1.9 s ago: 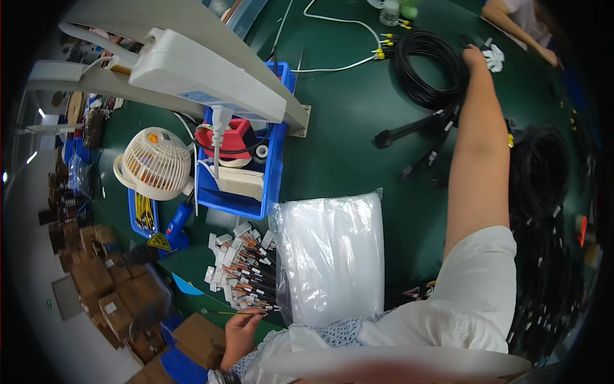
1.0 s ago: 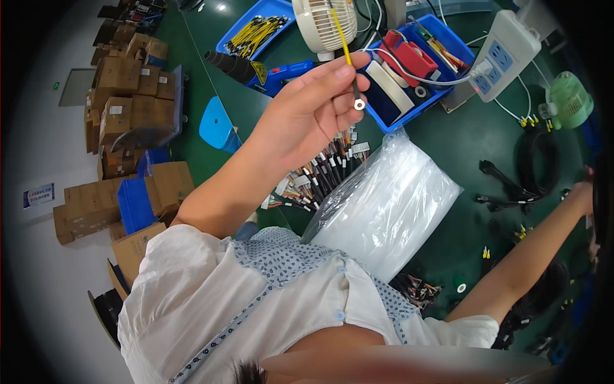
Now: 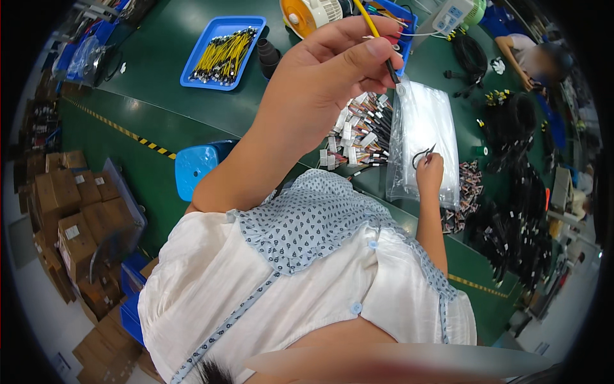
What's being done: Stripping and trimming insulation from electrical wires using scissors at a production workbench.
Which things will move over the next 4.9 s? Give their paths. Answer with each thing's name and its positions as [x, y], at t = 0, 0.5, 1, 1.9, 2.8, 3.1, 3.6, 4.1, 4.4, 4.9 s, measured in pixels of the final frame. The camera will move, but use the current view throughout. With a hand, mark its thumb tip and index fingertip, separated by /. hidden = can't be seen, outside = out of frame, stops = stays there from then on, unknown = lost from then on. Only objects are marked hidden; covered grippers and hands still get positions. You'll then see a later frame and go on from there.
yellow-green wire with ring terminals: [366, 16] [330, 27] [306, 54] [263, 183] [253, 191] [332, 243] [375, 135] [400, 141] [394, 155] [396, 161]
black scissors: [423, 156] [427, 161] [425, 163] [465, 214] [461, 217] [465, 191] [447, 160] [461, 176] [447, 196] [447, 210]
left hand: [375, 42]/[393, 26] [334, 46]/[349, 34] [342, 65]/[344, 69] [325, 190]/[322, 158] [316, 199]/[303, 175] [336, 221]/[353, 195] [343, 125]/[361, 101] [347, 125]/[376, 116] [340, 126]/[377, 135] [369, 153]/[399, 144]
right hand: [426, 159]/[429, 158] [426, 167]/[432, 167] [424, 171]/[428, 174] [419, 208]/[403, 160] [407, 197]/[407, 152] [438, 184]/[412, 153] [375, 151]/[390, 127] [414, 154]/[422, 141] [413, 164]/[417, 150] [420, 169]/[422, 152]

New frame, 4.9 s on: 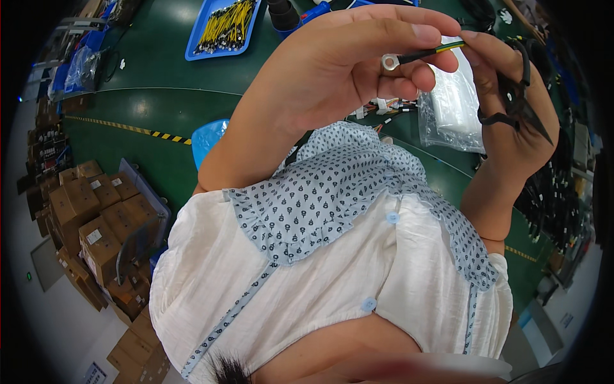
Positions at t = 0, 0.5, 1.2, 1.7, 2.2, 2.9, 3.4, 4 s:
yellow-green wire with ring terminals: [454, 45] [444, 7] [448, 16] [447, 18] [453, 26] [445, 22] [437, 15] [429, 9]
black scissors: [516, 99] [498, 136] [453, 148] [447, 147] [425, 141] [421, 122] [418, 111] [412, 101]
left hand: [431, 22]/[451, 33] outside/[425, 1] outside/[441, 4] outside/[439, 3] outside/[446, 8] outside/[439, 6] outside/[438, 0] outside
right hand: [478, 58]/[477, 36] [431, 183]/[443, 135] [396, 166]/[415, 157] [390, 176]/[414, 163] [392, 179]/[416, 174] [389, 144]/[412, 162] [384, 128]/[405, 153] [382, 113]/[408, 153]

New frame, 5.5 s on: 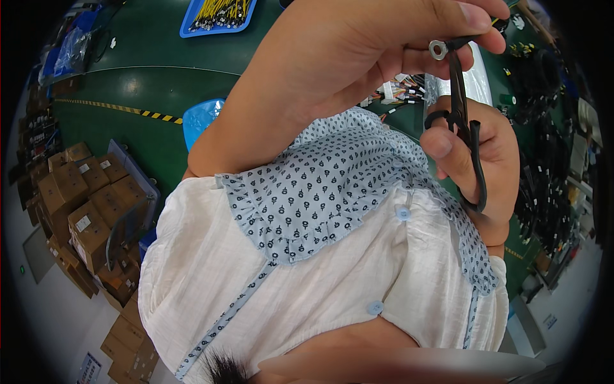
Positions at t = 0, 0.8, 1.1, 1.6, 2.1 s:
yellow-green wire with ring terminals: [470, 37] [468, 51] [470, 56] [472, 57] [471, 64]
black scissors: [460, 117] [459, 123] [458, 126] [460, 128] [458, 132]
left hand: [500, 5]/[488, 2] [506, 24]/[496, 11] [510, 29]/[497, 12] [510, 31]/[497, 15] [513, 39]/[497, 17]
right hand: [420, 140]/[442, 157] [417, 143]/[454, 159] [410, 152]/[443, 157] stops

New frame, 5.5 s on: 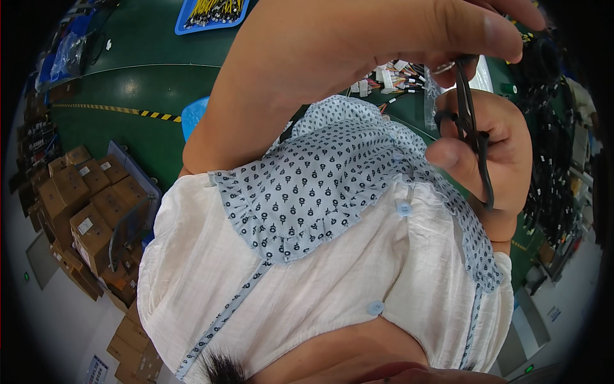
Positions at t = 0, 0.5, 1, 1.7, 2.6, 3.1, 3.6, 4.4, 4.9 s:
yellow-green wire with ring terminals: hidden [461, 17] [454, 35] [444, 11] [543, 52] hidden hidden hidden hidden
black scissors: [467, 127] [532, 106] [525, 81] [506, 106] [574, 105] [486, 94] [491, 92] stops
right hand: [420, 171]/[451, 145] [473, 83]/[458, 66] [462, 53]/[459, 36] [439, 142]/[446, 109] [559, 81]/[535, 40] [464, 128]/[467, 130] [475, 128]/[466, 123] [476, 128]/[470, 122] [475, 129]/[467, 118]

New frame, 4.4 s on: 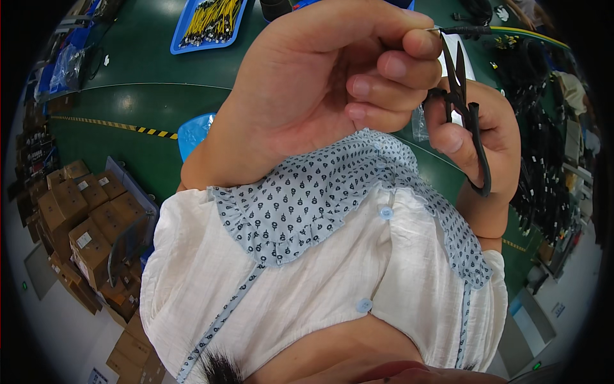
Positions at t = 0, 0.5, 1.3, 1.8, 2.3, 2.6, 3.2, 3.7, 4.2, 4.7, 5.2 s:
yellow-green wire with ring terminals: [513, 31] [517, 34] [523, 41] [526, 52] [523, 58] [531, 69] [532, 60] [533, 57] [530, 57] [532, 47] [531, 41]
black scissors: [459, 101] [461, 103] [464, 107] [465, 115] [460, 119] [464, 126] [483, 139] [535, 117] [536, 111] [483, 105] [462, 101]
right hand: [441, 142]/[444, 135] [440, 143]/[440, 131] [444, 152]/[443, 133] [452, 162]/[451, 149] [423, 154]/[447, 147] [423, 167]/[447, 147] [443, 177]/[449, 140] [482, 82]/[466, 58] [472, 64]/[463, 56] [458, 146]/[434, 105] [440, 135]/[434, 138]

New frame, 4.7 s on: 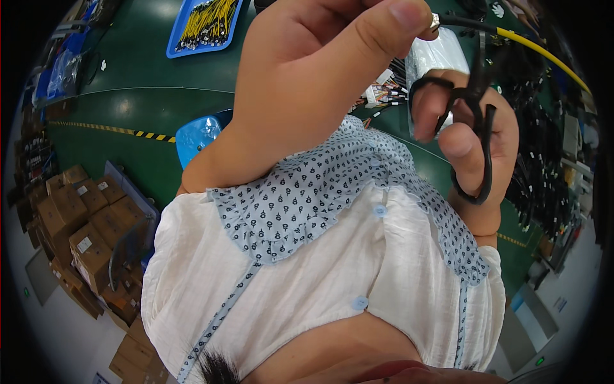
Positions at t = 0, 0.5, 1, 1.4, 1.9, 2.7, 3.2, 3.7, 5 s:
yellow-green wire with ring terminals: [518, 38] [516, 32] [509, 25] [519, 41] [525, 51] [503, 25] [496, 17] [502, 26] [518, 40]
black scissors: [470, 101] [448, 99] [451, 104] [455, 109] [457, 116] [456, 124] [454, 115] [459, 108] [465, 116]
left hand: outside/[407, 3] outside/[423, 29] [391, 6]/[415, 52] outside/[431, 53] outside/[423, 61] [398, 32]/[414, 66] [399, 29]/[397, 62] [403, 24]/[400, 63] [416, 14]/[431, 43]
right hand: [444, 144]/[422, 103] [425, 134]/[423, 136] [429, 138]/[416, 124] [424, 149]/[409, 111] [423, 159]/[408, 108] [428, 161]/[412, 122] [426, 155]/[422, 127] [433, 142]/[415, 97] [435, 155]/[425, 111]

